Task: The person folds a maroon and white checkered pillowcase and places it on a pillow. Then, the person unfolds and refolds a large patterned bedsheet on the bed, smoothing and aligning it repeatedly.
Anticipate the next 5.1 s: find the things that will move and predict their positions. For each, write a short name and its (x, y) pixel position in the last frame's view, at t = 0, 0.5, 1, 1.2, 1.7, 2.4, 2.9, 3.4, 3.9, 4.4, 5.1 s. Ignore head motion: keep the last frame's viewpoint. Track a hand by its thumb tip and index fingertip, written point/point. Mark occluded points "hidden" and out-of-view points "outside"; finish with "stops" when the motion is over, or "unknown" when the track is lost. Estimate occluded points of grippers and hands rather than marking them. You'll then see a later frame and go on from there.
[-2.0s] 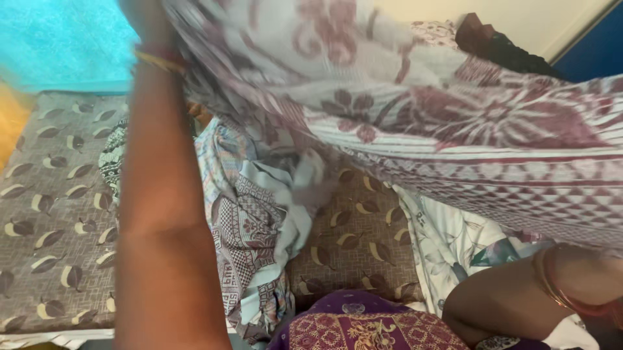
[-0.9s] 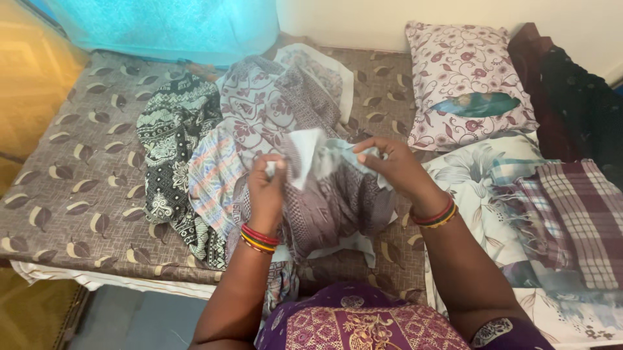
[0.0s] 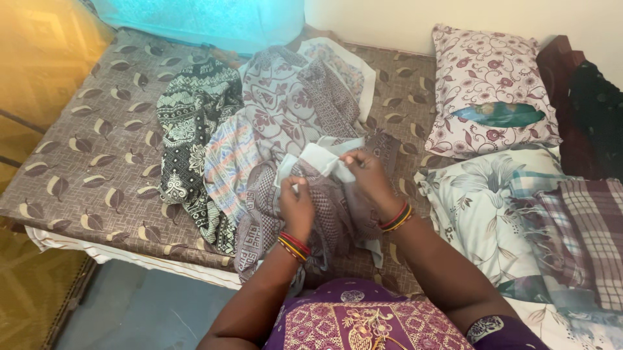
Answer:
maroon and pale grey patterned bedsheet: (310, 175) (309, 178) (314, 181) (315, 184) (312, 173) (317, 174) (325, 172) (324, 174) (325, 174) (326, 174) (320, 173)
left hand: (302, 181)/(301, 182) (306, 192)/(308, 189) (225, 189)/(226, 183) (227, 201)/(225, 197) (382, 200)/(378, 187) (392, 198)/(385, 194) (378, 202)/(373, 192) (366, 179)/(363, 175) (376, 208)/(375, 198) (372, 178)/(371, 182) (389, 189)/(382, 191)
right hand: (347, 160)/(343, 160) (344, 168)/(347, 167) (420, 149)/(423, 142) (441, 151)/(441, 144) (391, 199)/(388, 185) (410, 195)/(410, 197) (450, 181)/(443, 186) (463, 165)/(456, 171) (476, 161)/(475, 164) (478, 173)/(470, 172) (403, 193)/(396, 176)

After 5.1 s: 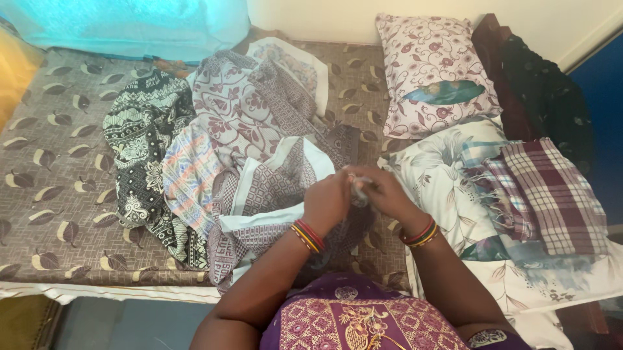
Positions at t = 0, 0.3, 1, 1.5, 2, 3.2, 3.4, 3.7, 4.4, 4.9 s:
maroon and pale grey patterned bedsheet: (277, 175) (276, 172) (281, 171) (284, 176) (288, 172) (287, 172) (291, 173) (302, 177) (312, 175) (311, 174)
left hand: (347, 180)/(342, 183) (353, 185)/(349, 186) (322, 193)/(319, 183) (320, 185)/(319, 175) (326, 201)/(327, 191) (345, 163)/(340, 165) (334, 165)/(329, 161) (322, 172)/(318, 164) (317, 158)/(312, 158) (328, 132)/(320, 133)
right hand: (362, 182)/(353, 166) (358, 186)/(358, 180) (388, 163)/(391, 155) (398, 158)/(403, 152) (405, 160)/(408, 156) (346, 168)/(348, 162) (359, 162)/(359, 159) (378, 150)/(381, 144) (397, 138)/(399, 132) (389, 116)/(392, 112)

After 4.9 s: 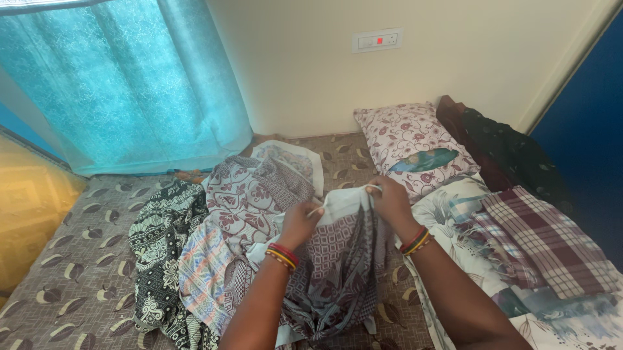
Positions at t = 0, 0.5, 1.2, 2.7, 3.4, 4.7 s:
left hand: (321, 210)/(315, 212) (332, 201)/(328, 200) (330, 211)/(326, 209) (325, 210)/(315, 191) (320, 198)/(316, 194) (309, 200)/(300, 197)
right hand: (369, 189)/(372, 186) (341, 205)/(347, 201) (360, 195)/(359, 189) (369, 194)/(367, 188) (409, 159)/(412, 154) (394, 163)/(395, 156)

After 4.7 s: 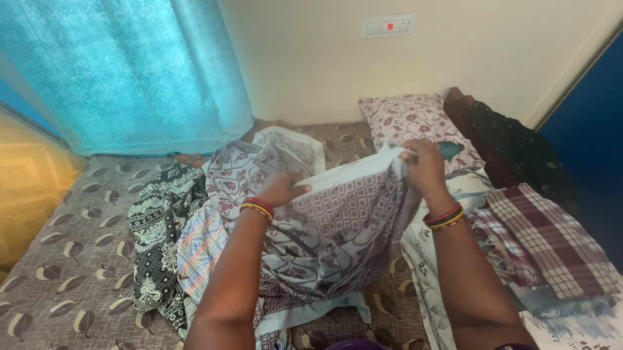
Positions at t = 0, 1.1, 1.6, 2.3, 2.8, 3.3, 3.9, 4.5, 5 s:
maroon and pale grey patterned bedsheet: (313, 233) (307, 202) (294, 244) (275, 188) (273, 218) (273, 217) (277, 226) (273, 234) (280, 230)
left hand: (311, 188)/(302, 185) (209, 76)/(219, 72) (263, 237)/(259, 222) (202, 173)/(204, 171) (214, 225)/(213, 225) (209, 292)/(210, 293) (74, 316)/(83, 308) (99, 292)/(95, 288) (271, 217)/(274, 212)
right hand: (401, 154)/(402, 147) (433, 106)/(433, 101) (381, 228)/(374, 226) (368, 140)/(365, 139) (343, 181)/(342, 177) (349, 234)/(348, 235) (465, 221)/(465, 213) (430, 201)/(434, 205) (322, 204)/(316, 204)

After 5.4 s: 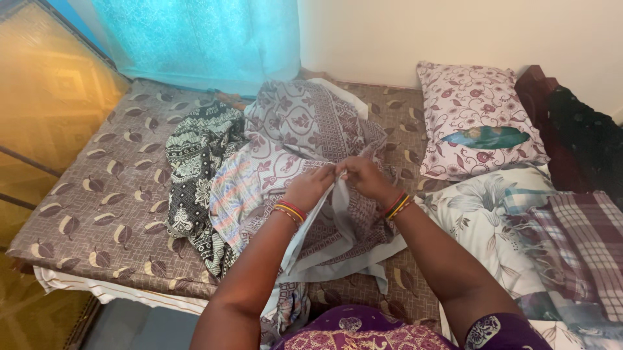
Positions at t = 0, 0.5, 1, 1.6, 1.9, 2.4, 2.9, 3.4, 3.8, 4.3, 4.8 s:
maroon and pale grey patterned bedsheet: (316, 185) (317, 185) (315, 182) (316, 180) (316, 180) (307, 176) (322, 161) (315, 194) (318, 189) (318, 186) (332, 182)
left hand: (326, 185)/(333, 175) (327, 185)/(338, 173) (319, 162)/(321, 157) (284, 116)/(288, 104) (286, 112)/(289, 102) (247, 105)/(246, 103) (215, 96)/(211, 85) (253, 194)/(250, 189) (331, 228)/(337, 218) (365, 225)/(377, 214) (343, 207)/(351, 203)
right hand: (343, 176)/(340, 172) (338, 175)/(341, 166) (334, 215)/(331, 211) (357, 232)/(358, 213) (332, 242)/(332, 212) (366, 212)/(377, 205) (495, 119)/(495, 108) (443, 206)/(439, 192) (380, 229)/(372, 205) (375, 217)/(371, 211) (417, 237)/(410, 227)

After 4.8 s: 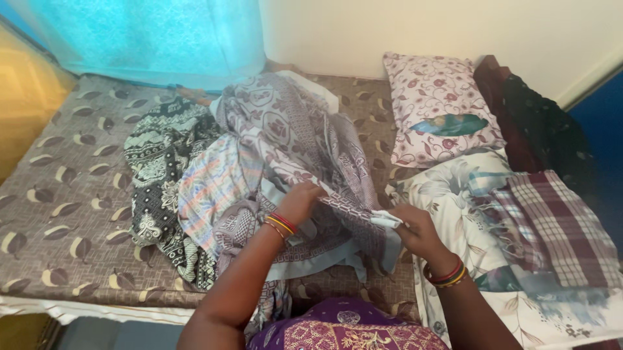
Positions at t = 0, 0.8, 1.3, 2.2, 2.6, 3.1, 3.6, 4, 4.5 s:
maroon and pale grey patterned bedsheet: (304, 175) (314, 169) (316, 168) (329, 156) (322, 159) (327, 160) (318, 161) (314, 170) (312, 169)
left hand: (317, 200)/(325, 194) (349, 212)/(355, 203) (366, 204)/(375, 191) (380, 190)/(389, 190) (371, 214)/(377, 222) (359, 195)/(368, 192) (338, 212)/(358, 202) (324, 226)/(343, 219) (334, 213)/(342, 203)
right hand: (391, 222)/(384, 214) (418, 243)/(415, 237) (423, 244)/(419, 238) (400, 258)/(395, 254) (404, 265)/(403, 262) (444, 246)/(437, 240) (442, 257)/(436, 252) (424, 254)/(420, 250) (431, 219)/(425, 210)

